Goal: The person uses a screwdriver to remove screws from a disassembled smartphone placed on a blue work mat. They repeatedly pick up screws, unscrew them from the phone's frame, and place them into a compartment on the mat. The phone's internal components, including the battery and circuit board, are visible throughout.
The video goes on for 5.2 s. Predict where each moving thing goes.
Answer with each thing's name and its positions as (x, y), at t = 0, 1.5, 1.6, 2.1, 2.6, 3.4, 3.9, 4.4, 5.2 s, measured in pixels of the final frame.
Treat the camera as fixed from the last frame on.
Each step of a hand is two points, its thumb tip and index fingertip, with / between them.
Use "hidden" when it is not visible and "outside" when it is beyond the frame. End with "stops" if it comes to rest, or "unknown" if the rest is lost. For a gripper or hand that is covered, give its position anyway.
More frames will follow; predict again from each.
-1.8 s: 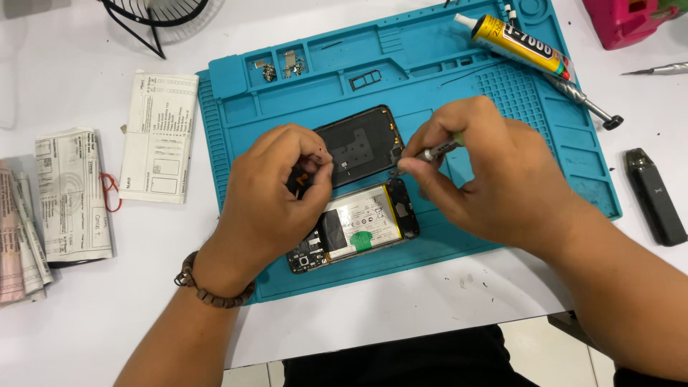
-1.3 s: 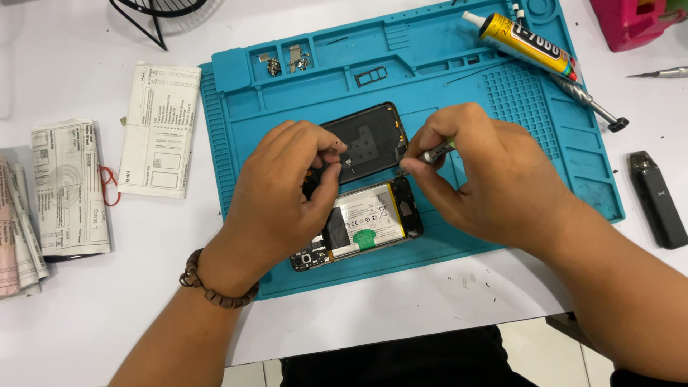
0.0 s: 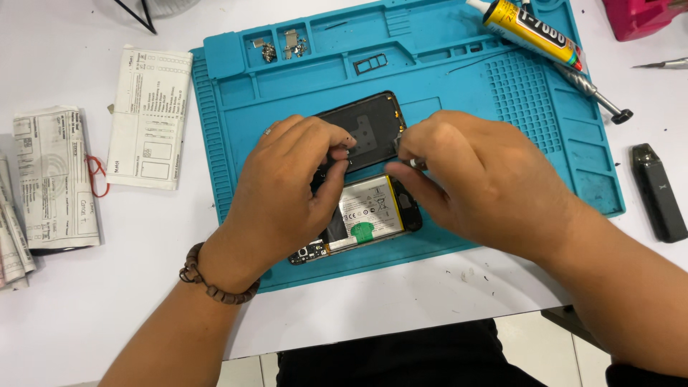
silver screwdriver with green cap: (417, 162) (487, 142) (491, 140) (475, 136) (438, 163) (417, 184) (422, 183) (421, 179) hidden
left hand: (343, 156)/(350, 149) (364, 171)/(349, 141) (368, 173)/(353, 139) (344, 160)/(339, 129) (344, 151)/(338, 135) (346, 151)/(338, 143) (346, 154)/(341, 147) (345, 150)/(337, 148) (344, 159)/(348, 157)
right hand: (397, 166)/(414, 151) (434, 173)/(499, 138) (429, 172)/(496, 126) (430, 164)/(478, 106) (422, 185)/(428, 142) (409, 195)/(410, 170) (384, 201)/(422, 167) (388, 184)/(424, 163) (396, 184)/(399, 171)

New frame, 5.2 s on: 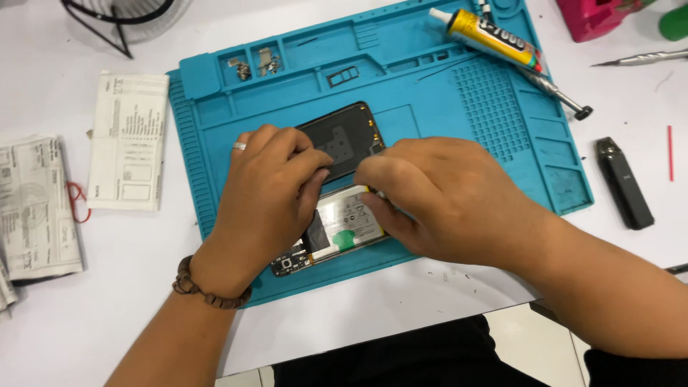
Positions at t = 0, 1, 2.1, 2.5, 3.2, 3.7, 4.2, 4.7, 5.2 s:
silver screwdriver with green cap: hidden (438, 67) (406, 86) stops
silver screwdriver with black cap: (546, 87) (546, 87) (461, 106) (423, 115) (408, 145) (430, 158) (424, 170) (403, 194) (407, 188)
yellow T-7000 glue tube: (493, 39) (478, 24) (490, 51) stops
left hand: (322, 170)/(326, 167) (310, 167)/(315, 153) (315, 168)/(309, 145) (312, 167)/(297, 149) (327, 172)/(314, 153) (347, 192)/(338, 156) (331, 177)/(323, 150) (314, 166)/(317, 163) (324, 165)/(322, 175)
right hand: (367, 191)/(369, 179) (437, 76)/(441, 65) unknown

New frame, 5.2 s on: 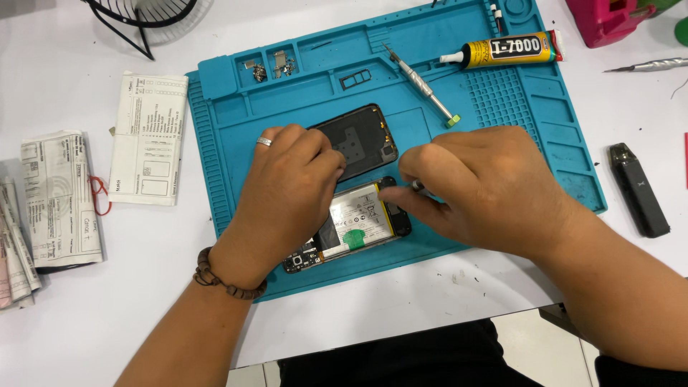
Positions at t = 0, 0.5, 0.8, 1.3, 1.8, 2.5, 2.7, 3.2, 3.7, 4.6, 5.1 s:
silver screwdriver with black cap: (418, 185) (419, 184) (419, 182) (419, 178) (465, 152) (446, 162) (438, 172) (448, 157) (428, 165) (409, 185) (411, 182)
left hand: (336, 162)/(333, 172) (334, 170)/(334, 172) (335, 174)/(349, 153) (349, 177)/(357, 161) (347, 179)/(337, 144) (346, 183)/(338, 152) (346, 181)/(337, 152) (346, 172)/(339, 147) (315, 161)/(317, 153) (308, 174)/(304, 183) (310, 168)/(303, 178)
right hand: (389, 186)/(420, 179) (408, 182)/(418, 178) (410, 182)/(418, 182) (400, 187)/(412, 174) (442, 161)/(505, 128) (434, 184)/(493, 154) (424, 192)/(479, 187) (424, 158)/(441, 139) (407, 170)/(416, 154) (397, 183)/(407, 175) (383, 192)/(406, 168)

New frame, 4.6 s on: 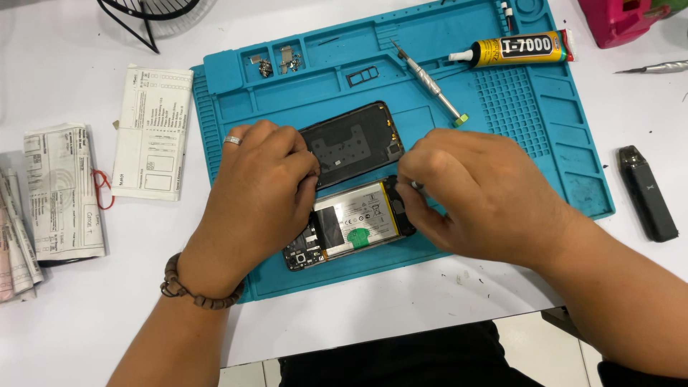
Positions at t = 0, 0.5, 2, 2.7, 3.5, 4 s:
silver screwdriver with black cap: (415, 184) (417, 182) (417, 178) (419, 175) (451, 160) (450, 169)
left hand: (311, 172)/(308, 181) (313, 166)/(307, 176) (351, 181)/(364, 167) (362, 190)/(360, 169) (345, 179)/(333, 157) (346, 176)/(336, 157)
right hand: (402, 182)/(413, 174) (388, 190)/(412, 167) (387, 188)/(417, 166) (395, 187)/(413, 161) (435, 176)/(510, 142) (427, 191)/(501, 170)

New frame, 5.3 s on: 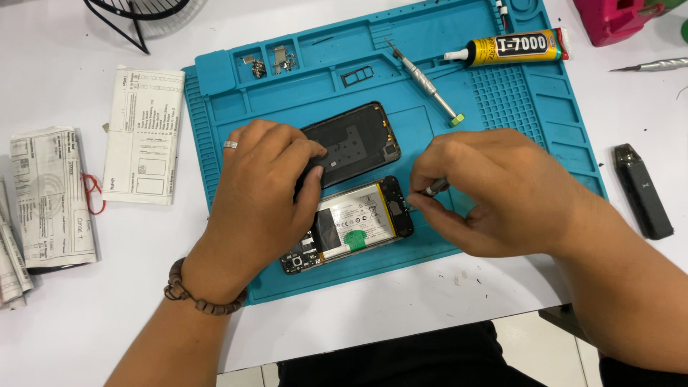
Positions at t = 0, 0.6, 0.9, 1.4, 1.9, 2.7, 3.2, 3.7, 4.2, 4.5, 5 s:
silver screwdriver with black cap: (433, 189) hidden hidden hidden hidden hidden (436, 187) (466, 162) (447, 183) (453, 191) (425, 219)
left hand: (316, 167)/(321, 155) (305, 177)/(312, 172) (311, 180)/(309, 186) (314, 182)/(314, 189) (311, 174)/(310, 181) (311, 170)/(307, 176) (333, 175)/(322, 146) (352, 196)/(338, 164) (354, 192)/(338, 160) (359, 189)/(341, 141) (324, 163)/(318, 151)
right hand: (416, 192)/(423, 188) (409, 201)/(435, 212) (414, 202)/(424, 207) (404, 211)/(433, 203) (417, 199)/(429, 201) (400, 208)/(425, 199) (409, 199)/(428, 177) (447, 181)/(511, 138) (424, 202)/(480, 186) (424, 202)/(458, 179) (413, 224)/(416, 215)

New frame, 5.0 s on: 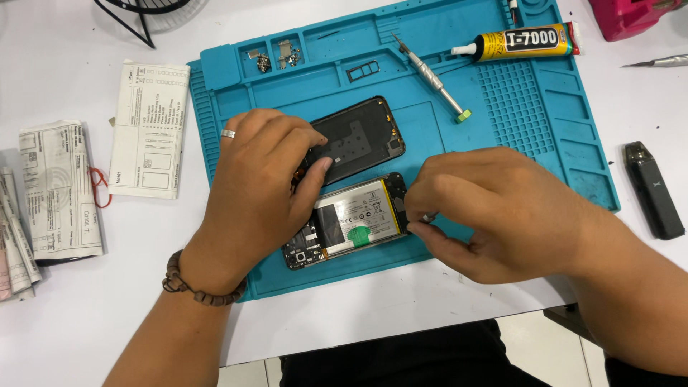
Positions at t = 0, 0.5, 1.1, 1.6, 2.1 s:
left hand: (327, 159)/(321, 147) (312, 157)/(318, 151) (323, 174)/(321, 178) (325, 170)/(319, 181) (315, 161)/(313, 138)
right hand: (416, 221)/(419, 213) (399, 251)/(423, 232) (396, 241)/(451, 250) (413, 244)/(405, 236) (403, 236)/(403, 229)

